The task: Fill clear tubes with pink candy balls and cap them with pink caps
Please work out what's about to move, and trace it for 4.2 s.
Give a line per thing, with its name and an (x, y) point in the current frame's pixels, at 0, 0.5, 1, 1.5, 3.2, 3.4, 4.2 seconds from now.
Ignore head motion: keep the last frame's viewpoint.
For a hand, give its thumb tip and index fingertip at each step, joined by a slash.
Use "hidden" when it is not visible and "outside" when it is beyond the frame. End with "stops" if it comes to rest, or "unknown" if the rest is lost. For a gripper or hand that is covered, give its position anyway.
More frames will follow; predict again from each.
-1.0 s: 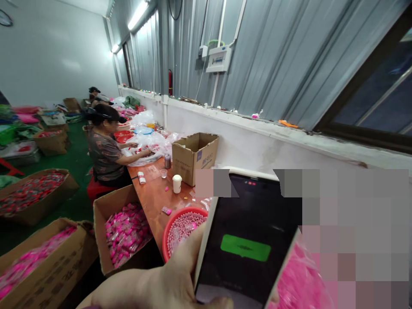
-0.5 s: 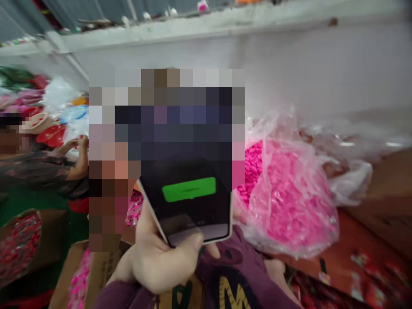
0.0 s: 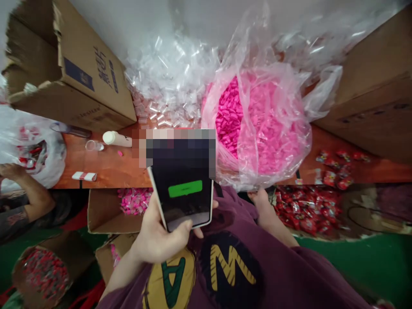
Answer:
smartphone in a white case: (182, 182) (200, 158) (218, 160) (229, 166) (225, 167) (225, 170) (229, 178)
left hand: (196, 220)/(185, 197) (182, 152)/(202, 153) (199, 152)/(220, 155) (214, 157)/(232, 163) (213, 160)/(230, 167) (213, 162)/(230, 170) (222, 175)/(229, 175)
right hand: (249, 177)/(246, 180) (248, 201)/(248, 205) (221, 180)/(234, 162) (230, 182)/(239, 165) (228, 188)/(230, 174) (233, 184)/(232, 173) (238, 176)/(236, 169)

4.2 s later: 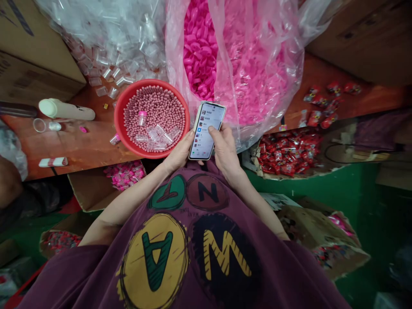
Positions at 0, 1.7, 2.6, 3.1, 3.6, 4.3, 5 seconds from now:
smartphone in a white case: (207, 131) (222, 133) (296, 120) (281, 114) (274, 121) (274, 121) hidden
clear candy tube with pink cap: (142, 118) (142, 118) (142, 118) (142, 118) (142, 118) (146, 122) (134, 113)
left hand: (195, 128)/(207, 129) (209, 130)/(224, 128) unknown
right hand: (211, 123)/(213, 119) (202, 139)/(220, 127) (281, 124)/(310, 127) (268, 120)/(293, 117) (278, 99)/(297, 85) (166, 134)/(163, 124) (163, 129)/(163, 121)

